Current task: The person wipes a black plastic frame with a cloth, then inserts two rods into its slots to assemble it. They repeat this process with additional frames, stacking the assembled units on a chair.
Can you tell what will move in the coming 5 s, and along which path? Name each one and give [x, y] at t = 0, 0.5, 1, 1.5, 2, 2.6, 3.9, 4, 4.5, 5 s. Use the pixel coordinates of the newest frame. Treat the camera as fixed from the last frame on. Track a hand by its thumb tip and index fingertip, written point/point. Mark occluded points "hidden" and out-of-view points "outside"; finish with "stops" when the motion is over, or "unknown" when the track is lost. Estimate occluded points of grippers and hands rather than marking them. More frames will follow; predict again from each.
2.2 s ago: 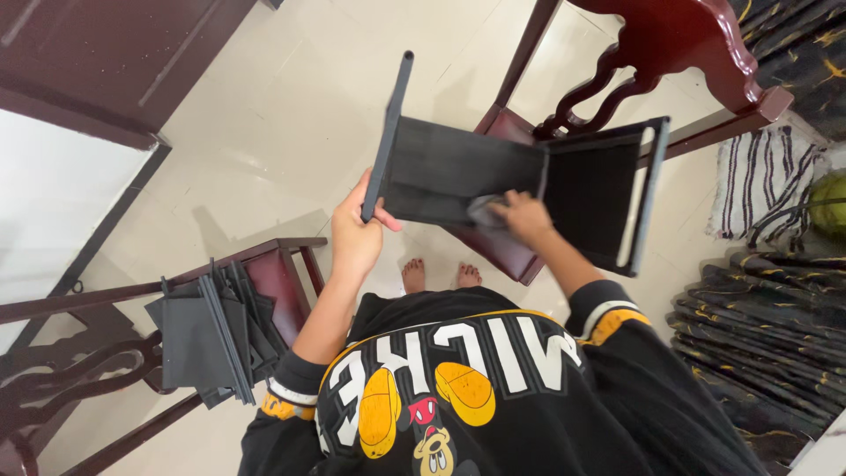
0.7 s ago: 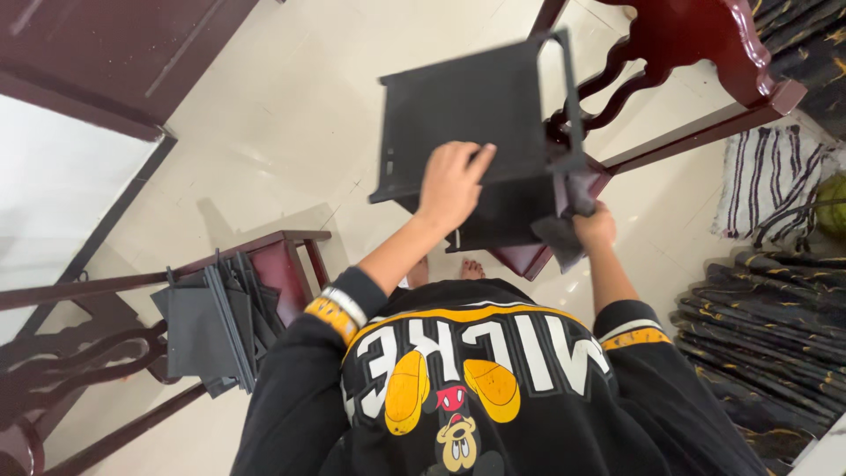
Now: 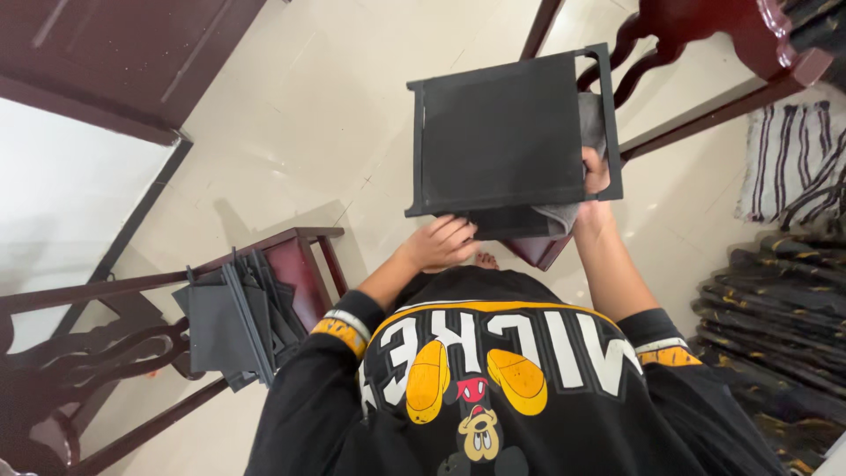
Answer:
black fabric-panel rack frame: [500, 156] [518, 134] [554, 71] [565, 104] [557, 118] [536, 109] [541, 146] [532, 130] [477, 100] [480, 83]
grey cloth: [579, 165] [589, 169] [497, 218] [487, 219] [496, 190] [470, 225] [592, 226] [617, 239] [605, 200] [641, 174]
black plastic side bracket: hidden hidden [627, 233] [623, 230] [592, 206] [580, 169] [553, 234] [538, 217] [525, 214] [553, 199]
left hand: [469, 248]/[475, 242] [454, 185]/[449, 188] [469, 157]/[468, 147] [476, 178]/[479, 171] [467, 165]/[466, 167] [452, 150]/[450, 155] [429, 144]/[424, 154] [427, 143]/[421, 151] [409, 154]/[403, 164] [428, 155]/[426, 164]
right hand: [577, 148]/[562, 148] [609, 107]/[590, 99] [512, 225]/[502, 202] [498, 215]/[492, 189] [504, 200]/[505, 173] [469, 206]/[463, 193] [592, 196]/[598, 170] [628, 196]/[642, 179] [639, 173]/[626, 166] [645, 156]/[659, 145]

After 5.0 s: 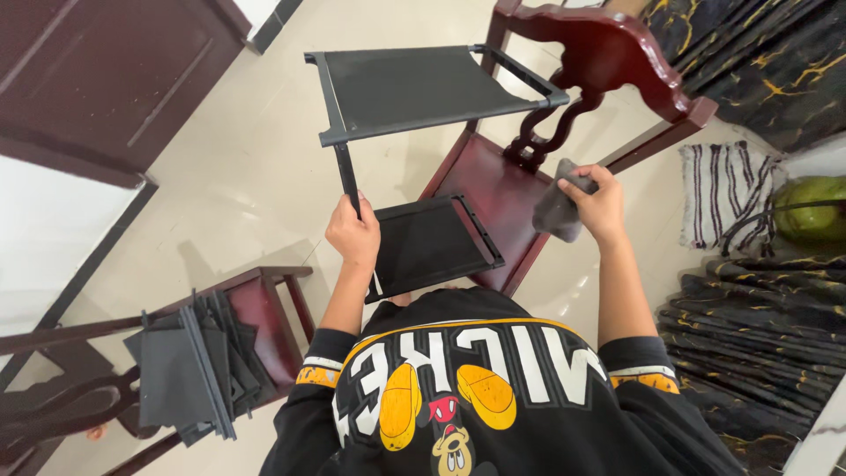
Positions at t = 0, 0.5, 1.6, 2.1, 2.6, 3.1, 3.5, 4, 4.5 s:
black fabric-panel rack frame: [403, 126] [451, 126] [470, 202] [504, 223] [500, 224] [498, 208] [500, 209] [504, 206] [466, 212]
grey cloth: [562, 202] [659, 120] [638, 128] stops
black plastic side bracket: [480, 229] [518, 231] [636, 250] [631, 239] [631, 236] [626, 226] [625, 229] [625, 197] [552, 226]
left hand: [358, 193]/[358, 201] [394, 181]/[391, 196] [443, 261]/[435, 258] [430, 260]/[434, 236] [430, 235]/[448, 249] [455, 236]/[460, 249] [434, 233]/[438, 234] [434, 220]/[437, 206] [414, 211]/[396, 189]
right hand: [562, 186]/[574, 176] [712, 77]/[730, 46] [476, 189]/[499, 153] [445, 213]/[458, 181] [435, 226]/[434, 229] [431, 233]/[440, 237] [448, 234]/[448, 217] [608, 231]/[630, 219] [527, 251]/[532, 244]

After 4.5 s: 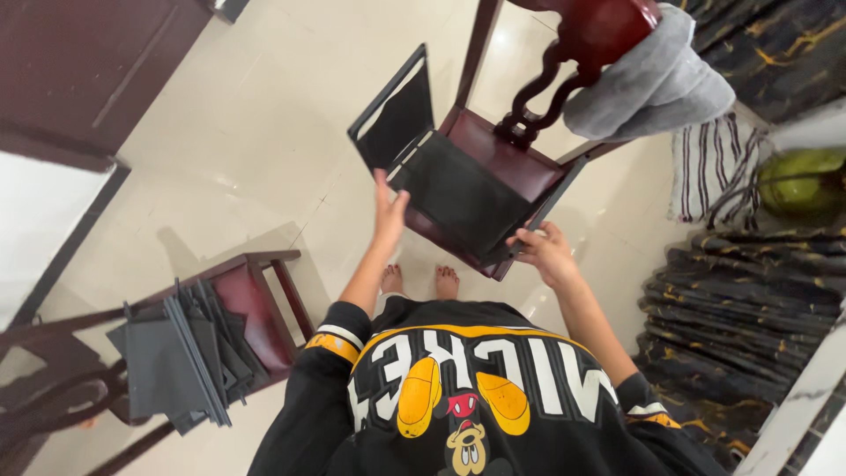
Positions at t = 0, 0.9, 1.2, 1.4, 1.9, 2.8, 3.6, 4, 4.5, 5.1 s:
black fabric-panel rack frame: [460, 192] [318, 273] [317, 266] [332, 257] [359, 256] [370, 250] [403, 204] [402, 208] [430, 200] [453, 185]
black plastic side bracket: [549, 205] [406, 336] [400, 344] [415, 336] [436, 324] [446, 210] [580, 156] [498, 191] [554, 202] [539, 225]
thin black rod: hidden hidden hidden hidden hidden hidden [358, 274] [342, 297] [384, 268] [411, 267]
left hand: [406, 192]/[387, 169] [377, 264]/[372, 268] [389, 266]/[375, 275] [401, 263]/[387, 268] [426, 252]/[415, 255] [423, 200]/[411, 163] [458, 233]/[444, 226] [456, 239]/[447, 214] [346, 196]/[369, 194] [375, 194]/[390, 192]
right hand: [523, 231]/[528, 224] [385, 244]/[402, 265] [399, 256]/[402, 275] [418, 251]/[419, 261] [442, 246]/[435, 241] [461, 234]/[467, 248] [561, 174]/[556, 187] [494, 230]/[497, 225] [531, 220]/[537, 218] [525, 245]/[528, 246]

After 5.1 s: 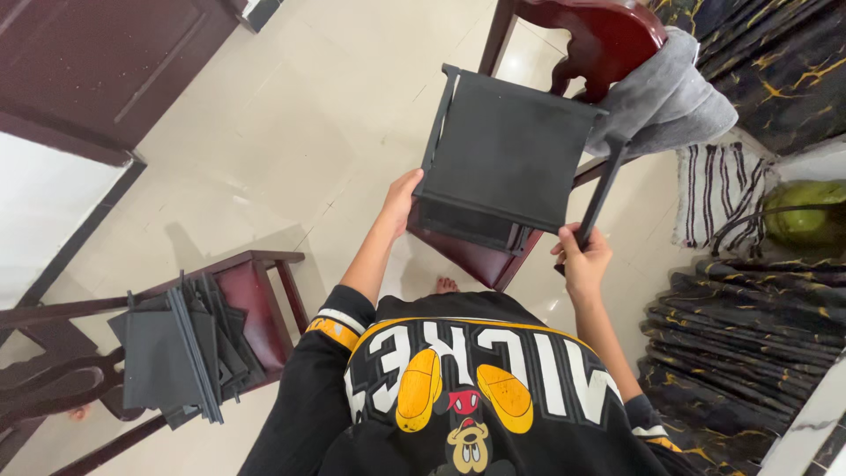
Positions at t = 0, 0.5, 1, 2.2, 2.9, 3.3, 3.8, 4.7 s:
black fabric-panel rack frame: [500, 165] [499, 181] [499, 181] [499, 181] [499, 181] [499, 181] [499, 181] [486, 191]
black plastic side bracket: [598, 196] [555, 173] [355, 238] [273, 283] [174, 382] stops
thin black rod: [492, 213] [480, 251] stops
left hand: [419, 173]/[431, 173] [407, 189]/[413, 186] [382, 235]/[393, 218] [284, 301]/[264, 282] [348, 300]/[337, 268] [429, 311]/[440, 277] [405, 225]/[401, 202] [418, 193]/[404, 196]
right hand: [564, 229]/[567, 230] [571, 209]/[580, 206] [395, 252]/[394, 237] [355, 306]/[352, 297] [363, 259]/[355, 248] [418, 242]/[377, 235] [502, 235]/[494, 222] [547, 264]/[545, 266]

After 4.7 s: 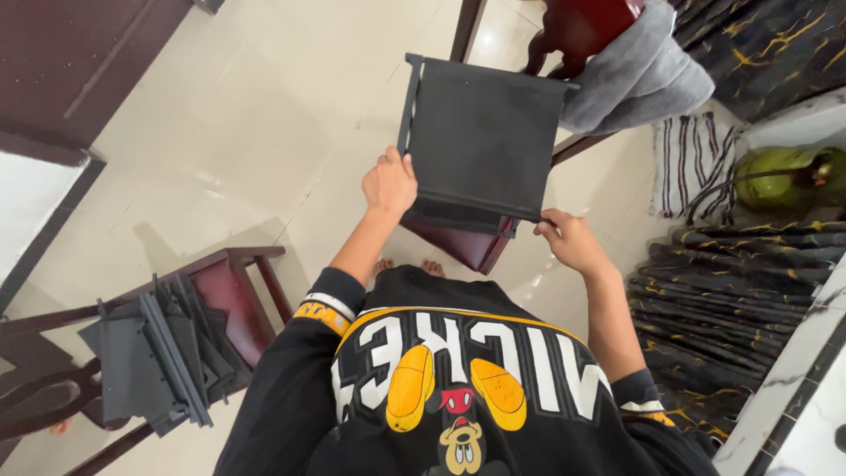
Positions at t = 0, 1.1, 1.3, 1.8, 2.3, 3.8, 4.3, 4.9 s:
thin black rod: [478, 206] [477, 209] [478, 205] [486, 201] [460, 196] [464, 222] stops
left hand: [408, 154]/[394, 158] [414, 156]/[401, 154] [411, 156]/[398, 156] [407, 151]/[395, 153] [392, 145]/[379, 144] [403, 151]/[394, 157] stops
right hand: [543, 221]/[541, 223] [554, 215]/[543, 228] [554, 219]/[537, 225] [550, 214]/[537, 219] [516, 218]/[523, 217] [526, 240]/[524, 246] [526, 252]/[525, 252] [526, 252]/[526, 252]

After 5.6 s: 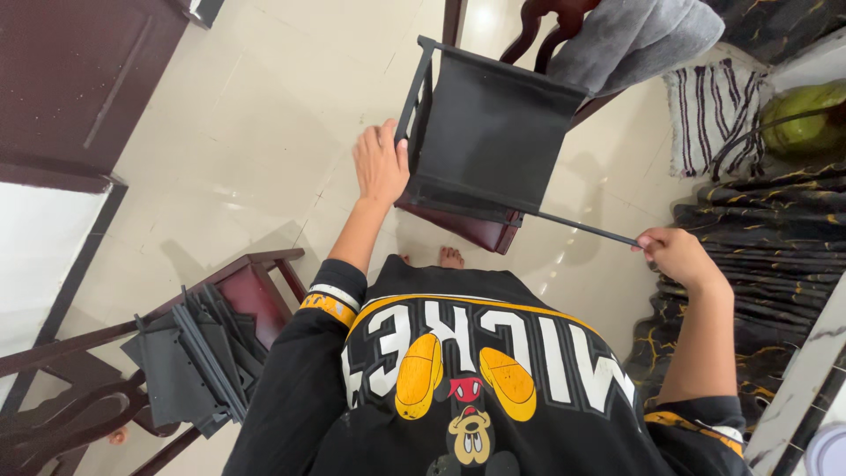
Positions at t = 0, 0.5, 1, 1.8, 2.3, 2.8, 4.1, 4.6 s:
black fabric-panel rack frame: [482, 135] [475, 138] [475, 138] [460, 147] [468, 154] [475, 154] [465, 167] [463, 164]
thin black rod: [579, 226] [567, 204] [587, 157] [390, 25] [436, 34] [431, 37] [439, 49] [436, 45]
left hand: [404, 141]/[394, 119] [476, 187]/[486, 173] [514, 198]/[513, 161] [405, 64]/[391, 69] [432, 85]/[421, 83] stops
right hand: [643, 240]/[637, 247] [650, 222]/[650, 224] [678, 203]/[666, 212] [551, 125]/[561, 119] [569, 149]/[566, 141] [579, 149]/[576, 144] [542, 161]/[542, 180] [534, 163]/[544, 165]

